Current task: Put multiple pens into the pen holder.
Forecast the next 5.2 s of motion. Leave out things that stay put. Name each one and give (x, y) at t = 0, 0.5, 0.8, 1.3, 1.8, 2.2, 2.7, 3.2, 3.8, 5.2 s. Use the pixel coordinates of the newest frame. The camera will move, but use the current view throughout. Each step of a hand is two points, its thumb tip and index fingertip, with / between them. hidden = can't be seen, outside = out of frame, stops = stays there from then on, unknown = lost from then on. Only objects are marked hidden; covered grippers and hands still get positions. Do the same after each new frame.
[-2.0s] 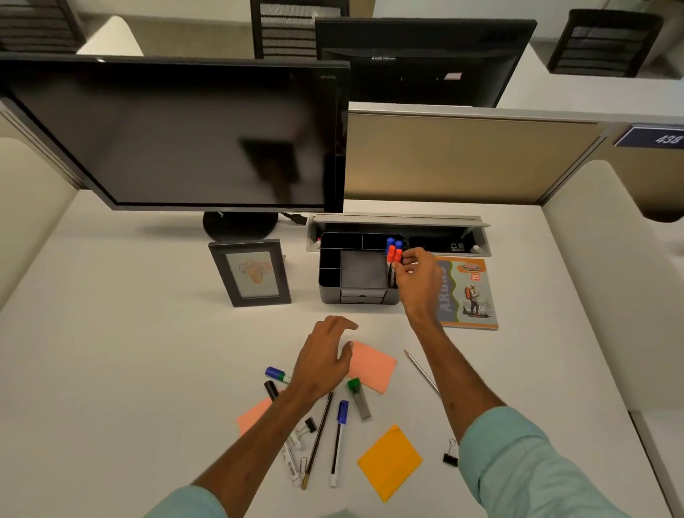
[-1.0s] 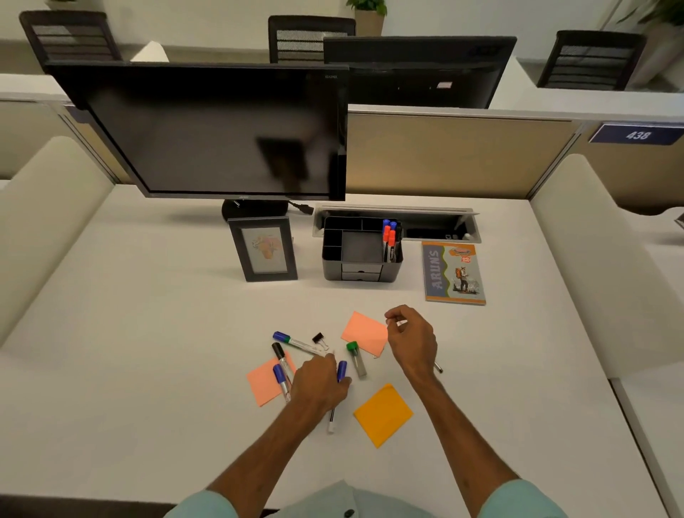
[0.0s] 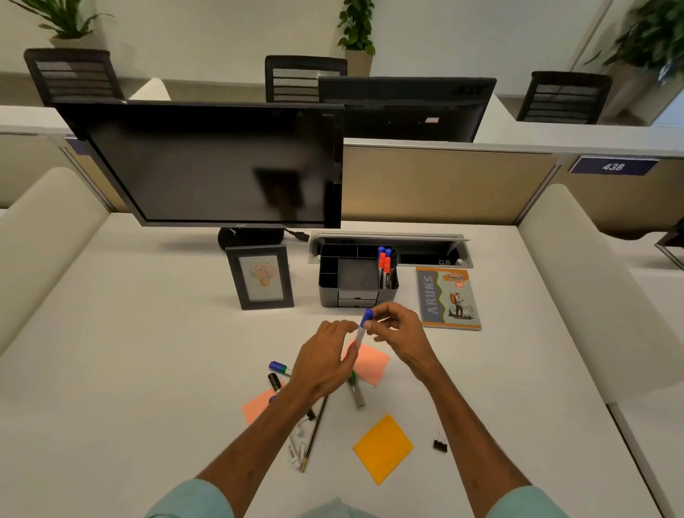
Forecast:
blue-capped pen: (361, 332) (392, 261) (384, 270) (381, 271) (381, 271) (381, 271) (381, 271) (381, 271) (381, 271) hidden
pen with blue and green cap: (283, 371) (283, 371) (283, 371) (283, 371) (283, 371) (293, 364) (305, 321) (388, 269) (391, 259) hidden
white marker with blue cap: (291, 446) (291, 446) (291, 446) (291, 446) (291, 446) (291, 446) (291, 446) (291, 446) (291, 446) (279, 433)
left hand: (357, 341)/(355, 326) (347, 341)/(348, 324) (327, 339)/(330, 324) (296, 346)/(302, 334) (275, 374)/(285, 362) (278, 359)/(284, 355) (309, 318)/(309, 309) (350, 311)/(350, 293) (331, 325)/(338, 310) (283, 407)/(263, 392)
right hand: (366, 322)/(370, 315) (397, 252)/(404, 249) (382, 265)/(388, 265) (391, 291)/(389, 286) (361, 340)/(356, 334) (354, 342)/(348, 337) (311, 331)/(314, 320) (389, 277)/(394, 269) (392, 265)/(399, 261) (348, 346)/(344, 330)

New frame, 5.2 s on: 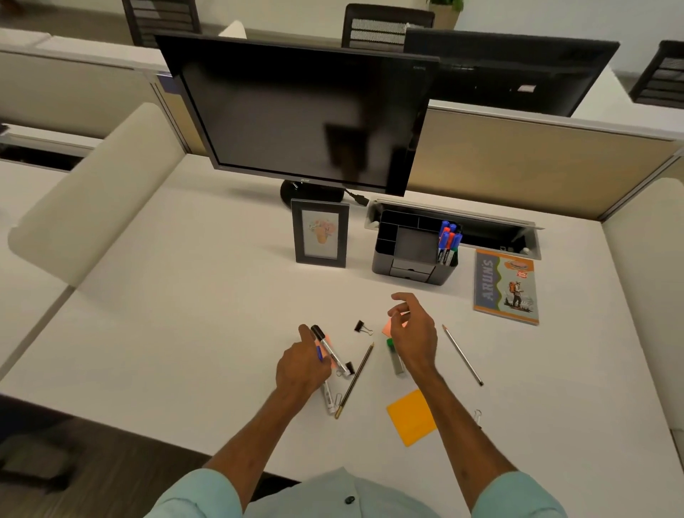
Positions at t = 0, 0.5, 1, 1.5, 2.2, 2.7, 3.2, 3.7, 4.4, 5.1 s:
white marker with blue cap: (325, 379) (325, 366) (373, 319) (466, 238) (452, 246) hidden hidden hidden hidden hidden
white marker with black cap: (330, 350) (330, 350) (330, 350) (330, 350) (330, 350) (330, 350) (331, 355) (334, 340) (411, 285) (466, 239)
left hand: (325, 359)/(309, 341) (321, 344)/(322, 334) (372, 309)/(376, 292) (385, 296)/(395, 283) (353, 300)/(364, 289) (322, 326)/(309, 317) (325, 344)/(311, 326) (337, 333)/(328, 323) (410, 295)/(408, 281) (410, 289)/(416, 266)
right hand: (398, 314)/(396, 298) (378, 323)/(371, 316) (379, 308)/(382, 303) (480, 230)/(486, 231) (453, 251)/(457, 249) (406, 305)/(402, 302) (395, 322)/(391, 320) (394, 320)/(391, 318) (411, 285)/(417, 278) (475, 230)/(482, 229)

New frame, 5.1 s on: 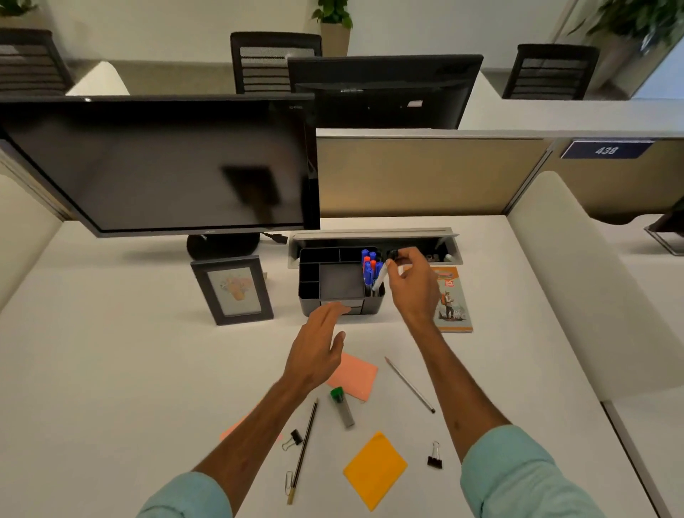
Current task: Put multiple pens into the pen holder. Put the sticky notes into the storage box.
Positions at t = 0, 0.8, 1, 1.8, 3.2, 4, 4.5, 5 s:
pink sticky note pad: (354, 375) (354, 375) (354, 375) (354, 375) (337, 338) (317, 255) (315, 261) (320, 263)
left hand: (341, 333)/(342, 307) (337, 336)/(340, 310) (332, 338)/(336, 312) (336, 364)/(344, 341) (317, 333)/(325, 331) (299, 342)/(305, 328) (290, 346)/(295, 330) (254, 396)/(257, 374)
right hand: (390, 260)/(397, 257) (383, 272)/(388, 267) (380, 276)/(385, 274) (395, 327)/(393, 326) (354, 332)/(350, 327) (320, 254)/(316, 247) (325, 258)/(320, 249) (321, 323)/(310, 320)

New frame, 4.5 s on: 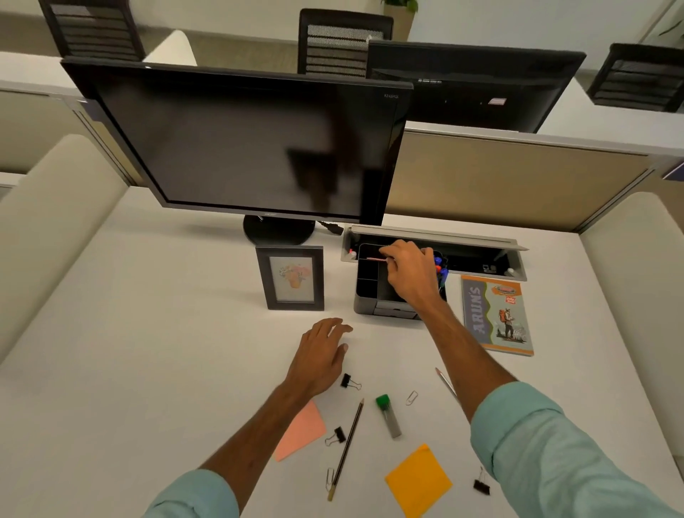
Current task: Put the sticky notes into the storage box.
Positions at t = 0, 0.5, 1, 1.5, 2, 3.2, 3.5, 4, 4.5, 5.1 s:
pink sticky note pad: (300, 429) (300, 429) (302, 428) (303, 414) (338, 351) (379, 259) stops
orange sticky note pad: (418, 481) (418, 481) (418, 481) (418, 481) (418, 481) (418, 481) (418, 481) (418, 481) (419, 485) (416, 413)
left hand: (342, 343)/(348, 327) (302, 388)/(307, 366) (304, 438)/(292, 400) (303, 404)/(305, 387) (335, 341)/(332, 335) (344, 358)/(348, 331) (353, 360)/(358, 334) (418, 479)/(436, 433) (414, 487)/(427, 449) (417, 391)/(416, 386)
right hand: (388, 258)/(383, 248) (381, 326)/(370, 321) (368, 368)/(355, 366) (361, 370)/(349, 370) (349, 334)/(349, 328) (388, 261)/(383, 254) (402, 260)/(395, 252) (439, 342)/(431, 336) (466, 390)/(457, 386) (416, 398)/(415, 392)

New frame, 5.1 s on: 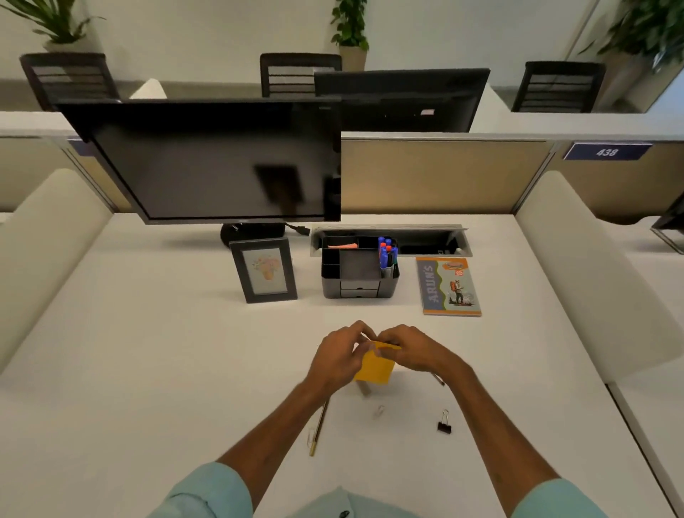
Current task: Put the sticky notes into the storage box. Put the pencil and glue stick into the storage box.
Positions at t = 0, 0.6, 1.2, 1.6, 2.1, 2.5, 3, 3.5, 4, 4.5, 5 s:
orange sticky note pad: (377, 363) (345, 239) (331, 226) (337, 233) (337, 244) stops
silver pencil: (438, 378) (438, 378) (438, 378) (438, 378) (438, 378) (438, 378) (438, 378) (424, 360) (379, 318) (345, 257) (321, 239)
left hand: (373, 340)/(373, 337) (317, 298)/(325, 289) (315, 318)/(322, 306) (322, 321)/(329, 309) (317, 323)/(325, 311) (341, 324)/(351, 312) (401, 347)/(416, 330) (400, 346)/(405, 341) (375, 315)/(376, 308) (316, 315)/(319, 306) (290, 331)/(295, 324)
right hand: (375, 348)/(376, 346) (353, 228)/(349, 229) (336, 224)/(333, 214) (340, 227)/(339, 223) (340, 244)/(340, 241) (383, 245)/(376, 237) (458, 341)/(445, 337) (458, 341)/(445, 337) (381, 318)/(382, 319) (348, 248)/(353, 247) (323, 234)/(325, 233)

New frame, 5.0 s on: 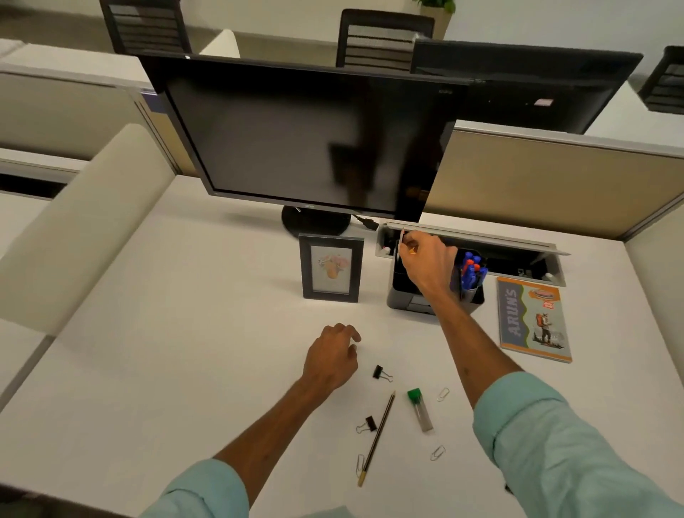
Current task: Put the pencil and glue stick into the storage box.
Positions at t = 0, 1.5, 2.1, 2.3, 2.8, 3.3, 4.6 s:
dark pencil with gold end: (377, 438) (374, 442) (384, 442) (405, 403) (428, 326) (419, 235) (406, 253)
left hand: (351, 344)/(357, 336) (394, 403)/(383, 396) (400, 395)/(387, 403) (408, 365)/(403, 367) (417, 320)/(414, 306) (397, 334)/(395, 309) (437, 435)/(417, 388)
right hand: (404, 241)/(406, 240) (439, 353)/(432, 351) (448, 369)/(438, 368) (419, 376)/(413, 368) (424, 309)/(426, 303) (420, 222)/(423, 220) (445, 359)/(435, 357)

